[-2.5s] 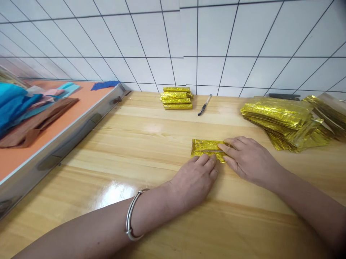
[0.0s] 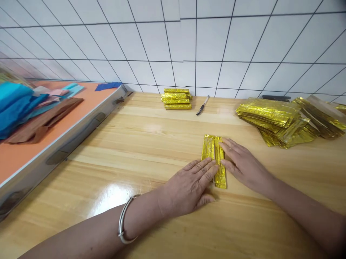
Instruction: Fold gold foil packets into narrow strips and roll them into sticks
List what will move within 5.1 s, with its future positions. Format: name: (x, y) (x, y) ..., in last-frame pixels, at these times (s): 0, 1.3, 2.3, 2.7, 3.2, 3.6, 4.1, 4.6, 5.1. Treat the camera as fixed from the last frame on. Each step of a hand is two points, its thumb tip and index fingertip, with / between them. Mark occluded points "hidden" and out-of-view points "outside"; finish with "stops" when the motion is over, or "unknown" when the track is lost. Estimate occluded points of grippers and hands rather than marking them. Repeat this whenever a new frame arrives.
gold foil packet: (214, 160) (210, 161) (209, 161) stops
left hand: (216, 202)/(219, 168) (211, 181)/(208, 156) (209, 180)/(203, 156) (208, 181)/(202, 157) (208, 171)/(203, 159) (208, 172)/(207, 151) (209, 173)/(205, 150) (208, 173)/(206, 150) (209, 179)/(205, 151)
right hand: (222, 160)/(218, 142) (214, 172)/(213, 149) (212, 175)/(210, 151) (213, 174)/(209, 152) (213, 174)/(209, 152) (213, 175)/(209, 152) (213, 174)/(209, 151) (212, 170)/(207, 149) (210, 167)/(206, 149)

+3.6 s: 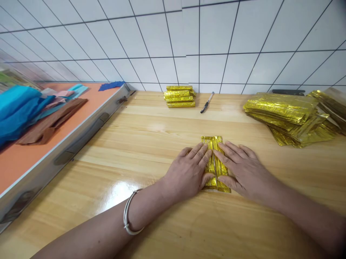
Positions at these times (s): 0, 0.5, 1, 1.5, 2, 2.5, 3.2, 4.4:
left hand: (214, 174)/(212, 151) (215, 175)/(210, 151) (215, 175)/(211, 150) (215, 181)/(211, 151) (209, 186)/(211, 153) (203, 183)/(209, 155) (203, 181)/(216, 171) (212, 187)/(215, 161)
right hand: (219, 177)/(215, 152) (219, 176)/(215, 151) (218, 171)/(213, 149) (216, 168)/(212, 149) (216, 169)/(212, 149) (216, 169)/(211, 149) stops

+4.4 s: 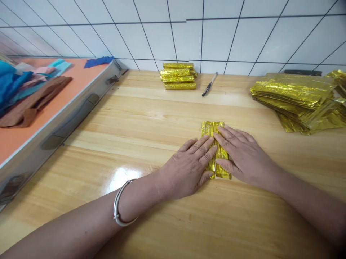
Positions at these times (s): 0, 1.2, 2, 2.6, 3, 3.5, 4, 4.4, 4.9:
left hand: (213, 173)/(218, 148) (214, 177)/(222, 155) (214, 177)/(223, 154) (215, 178)/(224, 154) (215, 178)/(224, 153) (216, 171)/(226, 154) (218, 161)/(229, 154) (214, 164)/(230, 152) (210, 162)/(227, 152)
right hand: (218, 159)/(215, 135) (216, 171)/(216, 135) (217, 172)/(217, 133) (217, 171)/(217, 132) (219, 165)/(216, 134) (221, 160)/(216, 134) (221, 161)/(219, 131) (221, 160)/(220, 131) (228, 140)/(216, 123)

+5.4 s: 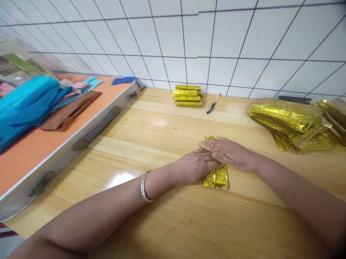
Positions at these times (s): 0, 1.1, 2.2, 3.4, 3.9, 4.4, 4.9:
gold foil packet: (215, 161) (216, 163) (215, 160) (214, 165) (209, 169) (213, 159) hidden
left hand: (211, 173)/(225, 164) (211, 174)/(226, 164) (213, 225)/(231, 191) (210, 243)/(229, 194) stops
right hand: (212, 157)/(200, 145) (199, 138)/(193, 126) (198, 138)/(193, 126) (205, 136)/(205, 137) (196, 146)/(203, 134) (199, 127)/(201, 123) (205, 118)/(201, 120)

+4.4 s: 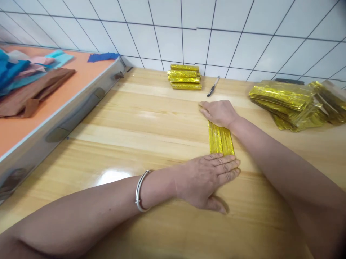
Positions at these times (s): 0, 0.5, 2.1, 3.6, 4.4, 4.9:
gold foil packet: (221, 141) hidden (223, 147) (221, 142) (220, 136) (221, 136)
right hand: (202, 111)/(202, 107) (213, 96)/(206, 101) (206, 131)/(194, 123) unknown

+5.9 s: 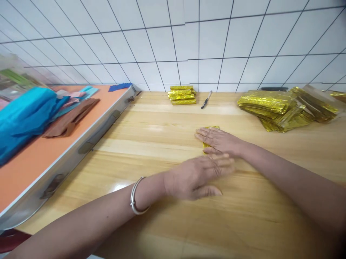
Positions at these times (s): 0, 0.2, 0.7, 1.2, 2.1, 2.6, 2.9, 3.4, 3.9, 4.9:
gold foil packet: (214, 146) (215, 145) (213, 145) (214, 145) (215, 144) (215, 136) stops
left hand: (222, 200)/(235, 172) (218, 194)/(224, 160) (218, 193)/(224, 162) unknown
right hand: (206, 152)/(196, 136) (207, 149)/(196, 136) (203, 135)/(193, 125) (207, 118)/(203, 116) (212, 140)/(203, 127) (215, 133)/(207, 122) (220, 144)/(212, 131) (222, 147)/(212, 122) (222, 147)/(213, 121) (225, 150)/(214, 123)

